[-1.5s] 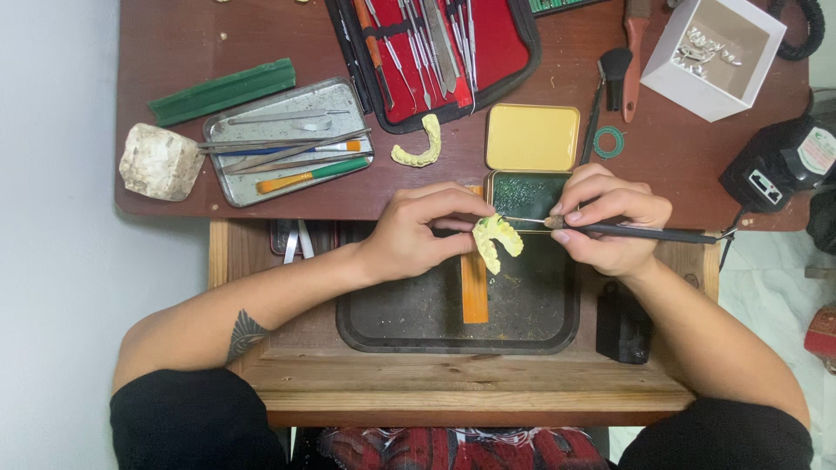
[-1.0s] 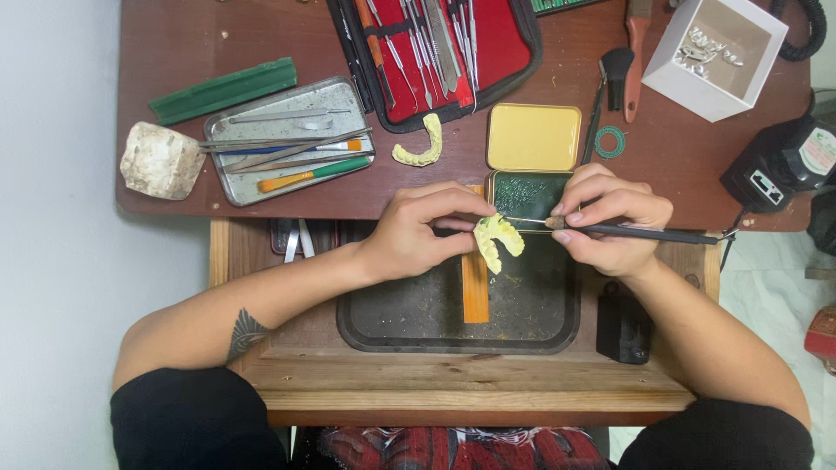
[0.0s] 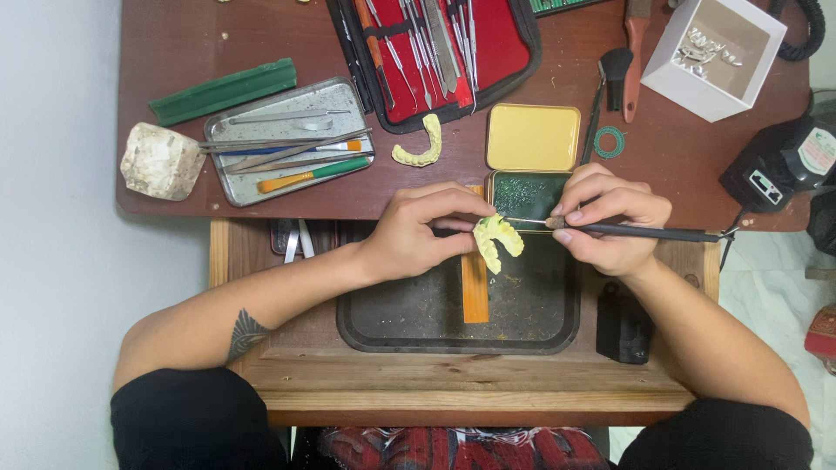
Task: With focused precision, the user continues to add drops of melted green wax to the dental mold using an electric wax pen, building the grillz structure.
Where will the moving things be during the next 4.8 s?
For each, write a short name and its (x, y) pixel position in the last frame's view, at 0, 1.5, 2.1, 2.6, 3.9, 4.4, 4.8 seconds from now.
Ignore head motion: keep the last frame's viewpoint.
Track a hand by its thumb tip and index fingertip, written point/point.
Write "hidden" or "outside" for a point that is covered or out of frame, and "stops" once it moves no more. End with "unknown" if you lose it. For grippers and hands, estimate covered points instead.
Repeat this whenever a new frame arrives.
right hand: (549, 229)/(570, 224) (550, 231)/(572, 226) (552, 231)/(574, 226) (553, 230)/(574, 226) (559, 191)/(577, 198) stops

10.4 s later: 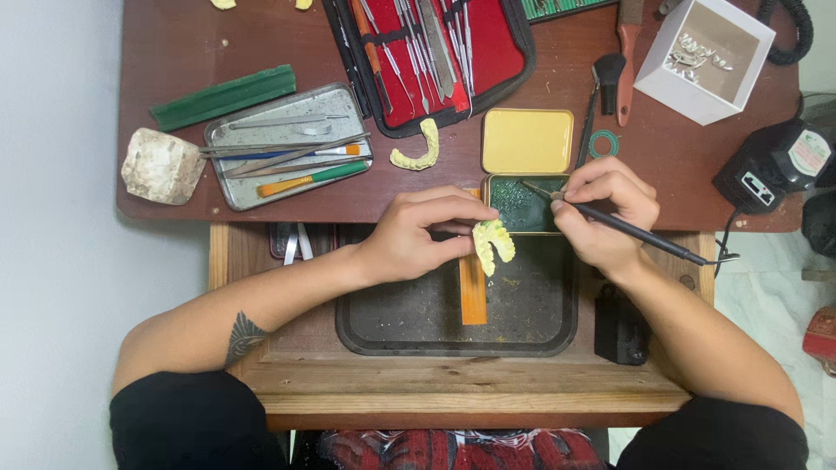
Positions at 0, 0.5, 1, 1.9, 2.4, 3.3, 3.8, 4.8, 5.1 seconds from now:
black electric wax pen: (615, 223) (616, 224) (617, 223) (616, 223) (621, 236) (614, 240) stops
right hand: (551, 193)/(569, 202) (553, 192)/(571, 201) (552, 192)/(568, 202) (553, 192)/(571, 201) (553, 233)/(577, 225) (543, 236)/(564, 231) stops

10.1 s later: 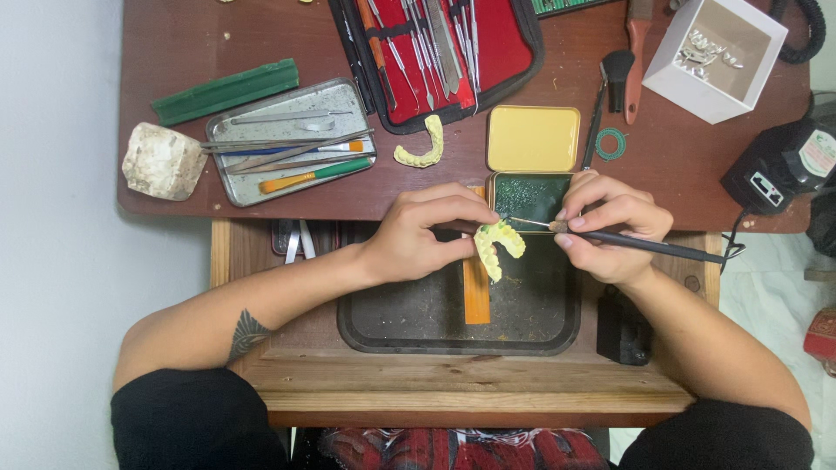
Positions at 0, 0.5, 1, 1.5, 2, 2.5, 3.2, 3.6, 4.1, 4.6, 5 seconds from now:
black electric wax pen: (622, 240) (622, 240) (622, 240) (622, 241) (622, 241) (631, 233) (633, 219) (625, 219) stops
left hand: (491, 241)/(496, 217) (491, 242)/(495, 218) (490, 240)/(496, 218) (490, 240)/(495, 218) (490, 241)/(494, 217) (485, 239)/(495, 214) (476, 226)/(498, 208) (489, 237)/(497, 207) stops
right hand: (551, 235)/(571, 231) (552, 235)/(571, 230) (551, 236)/(573, 229) (551, 237)/(572, 231) (552, 236)/(573, 232) (567, 227)/(588, 218) (570, 202)/(589, 201) (556, 197)/(575, 197) stops

